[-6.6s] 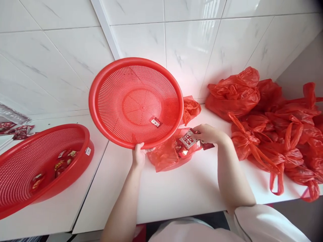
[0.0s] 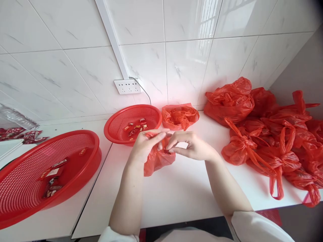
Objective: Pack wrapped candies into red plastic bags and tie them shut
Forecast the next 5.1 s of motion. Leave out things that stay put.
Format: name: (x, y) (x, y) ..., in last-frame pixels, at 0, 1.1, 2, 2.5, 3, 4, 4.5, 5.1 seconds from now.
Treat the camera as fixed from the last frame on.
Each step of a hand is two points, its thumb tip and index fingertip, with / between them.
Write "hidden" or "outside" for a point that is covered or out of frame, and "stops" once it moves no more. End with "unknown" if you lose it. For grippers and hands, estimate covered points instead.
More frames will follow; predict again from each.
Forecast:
red plastic bag: (159, 153) (168, 155) (178, 156) (170, 164) (263, 129) (259, 141) stops
red plastic bag: hidden hidden hidden hidden hidden (181, 115) (172, 128) (179, 124)
left hand: (165, 132)/(168, 132) (163, 140)/(162, 140) (152, 146)/(144, 153) (148, 144)/(147, 146) (147, 145)/(147, 145) (159, 147)/(157, 148) (172, 137)/(168, 124) (154, 134)/(155, 134)
right hand: (172, 149)/(172, 150) (174, 139)/(175, 140) (192, 127)/(195, 133) (172, 175)/(171, 168) (269, 130)/(271, 141) (184, 118)/(184, 118) (176, 126)/(178, 130) (192, 124)/(200, 123)

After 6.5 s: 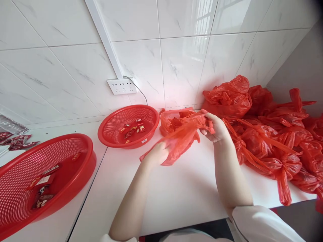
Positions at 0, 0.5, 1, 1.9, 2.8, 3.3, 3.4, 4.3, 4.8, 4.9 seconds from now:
red plastic colander basket with white label: (128, 126) (128, 126) (128, 126) (129, 127) (139, 108) (150, 109) (147, 110) (154, 108) (153, 109) (152, 110)
red plastic bag: (179, 138) (169, 144) (165, 163) (162, 170) (165, 166) stops
red and gold wrapped candy: hidden hidden hidden hidden (159, 136) (165, 144) (164, 143) (165, 164) stops
orange and red candy packet: hidden hidden hidden hidden (146, 135) (149, 136) (148, 136) (153, 136) (151, 135) (150, 135)
left hand: (173, 143)/(172, 145) (165, 150)/(163, 149) (160, 160)/(161, 160) (132, 136)/(145, 145) (143, 149)/(142, 146) (147, 150)/(146, 144) (147, 149)/(145, 145) (151, 151)/(152, 149) (148, 150)/(148, 148) (148, 150)/(148, 147)
right hand: (201, 112)/(202, 117) (173, 146)/(174, 150) unknown

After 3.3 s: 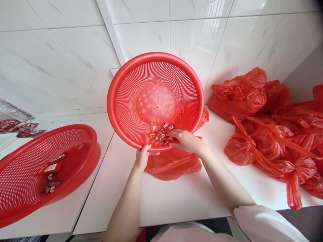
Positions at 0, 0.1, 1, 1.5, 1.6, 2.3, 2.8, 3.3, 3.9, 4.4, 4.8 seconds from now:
red plastic colander basket with white label: (155, 101) (153, 102) (161, 101) (159, 102) (158, 102) (176, 103) (154, 100) (153, 99) (168, 105) (173, 101) (175, 106)
red and gold wrapped candy: (170, 139) (169, 138) (170, 160) stops
red and white patterned candy: (161, 136) (159, 135) (165, 137) (162, 137) (161, 136) (172, 132) (178, 131) hidden hidden hidden hidden
orange and red candy packet: (153, 130) (152, 130) (158, 130) (155, 129) (154, 129) (162, 129) (153, 128) (153, 127) (161, 131) (163, 130) (168, 140)
dark red wrapped candy: (169, 128) (168, 127) (169, 127) (170, 128) (169, 128) (170, 127) (171, 126) (170, 126) (175, 129) (179, 129) (178, 132)
left hand: (151, 144)/(150, 139) (150, 144)/(149, 139) (155, 145)/(156, 144) (152, 144)/(152, 142) (152, 144)/(151, 142) (161, 147)/(162, 146) (154, 145)/(154, 141) (153, 144)/(152, 140) (156, 145)/(157, 146) (159, 147)/(159, 147) (159, 147)/(161, 148)
right hand: (171, 143)/(165, 136) (173, 141)/(167, 139) (175, 134)/(172, 124) (177, 144)/(176, 144) (177, 147)/(177, 147) (167, 137)/(171, 125) (174, 132)/(175, 131) unknown

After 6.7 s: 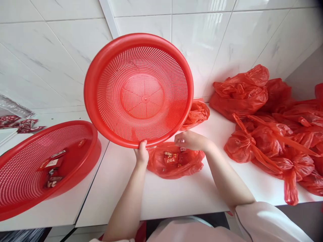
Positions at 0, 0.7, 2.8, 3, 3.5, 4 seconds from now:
red plastic colander basket: (46, 168) (46, 168) (133, 119) stops
red plastic colander basket with white label: (139, 91) (139, 95) (10, 218) (22, 209) (43, 172) (43, 172)
left hand: (146, 140)/(142, 134) (144, 138)/(143, 135) (144, 140)/(143, 132) (143, 141)/(136, 130) unknown
right hand: (179, 145)/(177, 147) (174, 146)/(173, 145) (101, 197)/(95, 183) (86, 196)/(86, 178) (120, 175)/(116, 167) (210, 138)/(208, 139)

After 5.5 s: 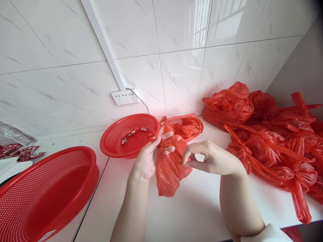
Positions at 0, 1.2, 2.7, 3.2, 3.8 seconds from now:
red plastic bag: (171, 165) (172, 167) (206, 165) (288, 141) (289, 139)
left hand: (161, 137)/(170, 133) (158, 141)/(171, 138) (155, 152)/(157, 143) (151, 154)/(152, 146) (154, 155)/(157, 147)
right hand: (189, 163)/(188, 167) (179, 131)/(179, 138) (208, 151)/(205, 153) (279, 135)/(277, 131) (194, 129)/(190, 126)

